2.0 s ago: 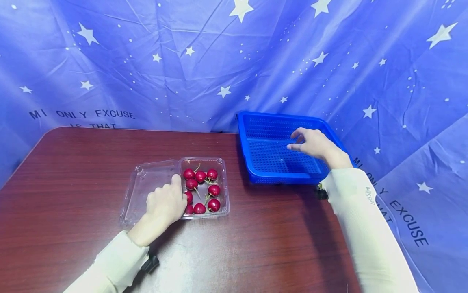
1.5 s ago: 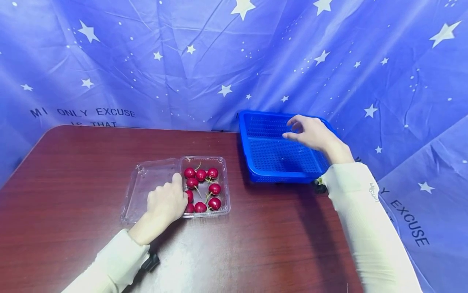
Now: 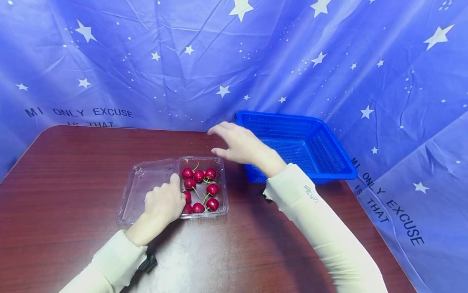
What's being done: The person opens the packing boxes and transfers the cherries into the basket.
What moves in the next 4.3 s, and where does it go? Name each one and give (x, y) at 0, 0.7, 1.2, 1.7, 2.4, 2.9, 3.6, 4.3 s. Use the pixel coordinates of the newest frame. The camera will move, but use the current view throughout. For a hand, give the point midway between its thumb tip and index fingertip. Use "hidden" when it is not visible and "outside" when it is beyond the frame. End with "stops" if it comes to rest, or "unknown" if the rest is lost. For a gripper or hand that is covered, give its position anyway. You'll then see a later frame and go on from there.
red cherry: (210, 174) hidden hidden hidden hidden hidden (197, 164) (206, 149)
right hand: (216, 142) (202, 173) (203, 180) (202, 183) (201, 184) (200, 182) (201, 166) (209, 149)

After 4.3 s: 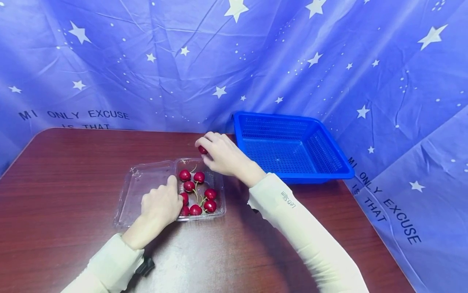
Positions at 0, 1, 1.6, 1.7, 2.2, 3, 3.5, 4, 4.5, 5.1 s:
red cherry: (203, 150) (236, 129) (262, 126) (264, 127) (277, 128) (287, 139) (289, 147) (287, 153) (297, 169) (297, 169)
right hand: (205, 150) (237, 130) (262, 127) (264, 127) (278, 128) (288, 140) (289, 147) (289, 153) (290, 156) (292, 153)

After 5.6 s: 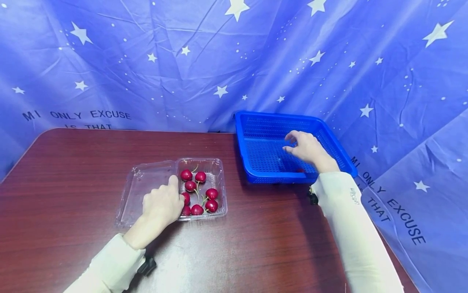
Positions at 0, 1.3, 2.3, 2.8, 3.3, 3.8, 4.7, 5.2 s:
right hand: (291, 144) (259, 123) (205, 149) (196, 172) (196, 183) (193, 190) stops

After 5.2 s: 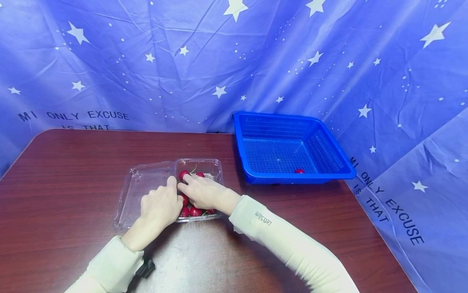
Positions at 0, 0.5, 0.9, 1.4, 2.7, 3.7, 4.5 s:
red cherry: hidden hidden (187, 181) (194, 169) (232, 139) (261, 130) (283, 136)
right hand: (192, 194) (193, 190) (193, 184) (197, 172) (232, 141) (261, 132) (285, 137)

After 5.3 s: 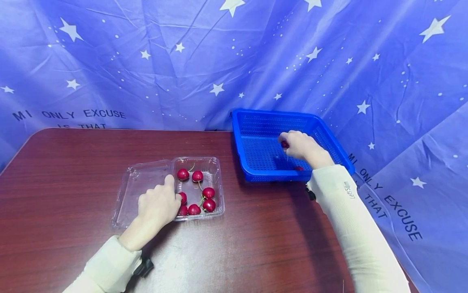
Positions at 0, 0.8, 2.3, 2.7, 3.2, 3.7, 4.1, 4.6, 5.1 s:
red cherry: (284, 144) (278, 163) stops
right hand: (289, 146) (288, 153) (282, 137) (276, 129) (266, 122) (246, 121) (227, 122) (201, 134) (188, 158)

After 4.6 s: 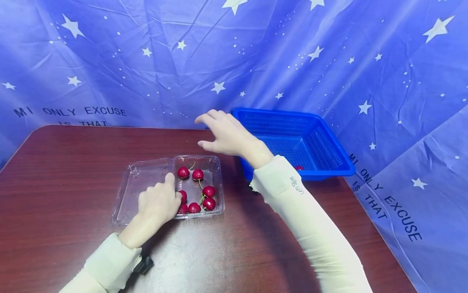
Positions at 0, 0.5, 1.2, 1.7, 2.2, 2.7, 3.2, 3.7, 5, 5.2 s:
right hand: (202, 133) (189, 156) (186, 170) (188, 177) (189, 179) (190, 181) (190, 182) (191, 182) (193, 170) (194, 165)

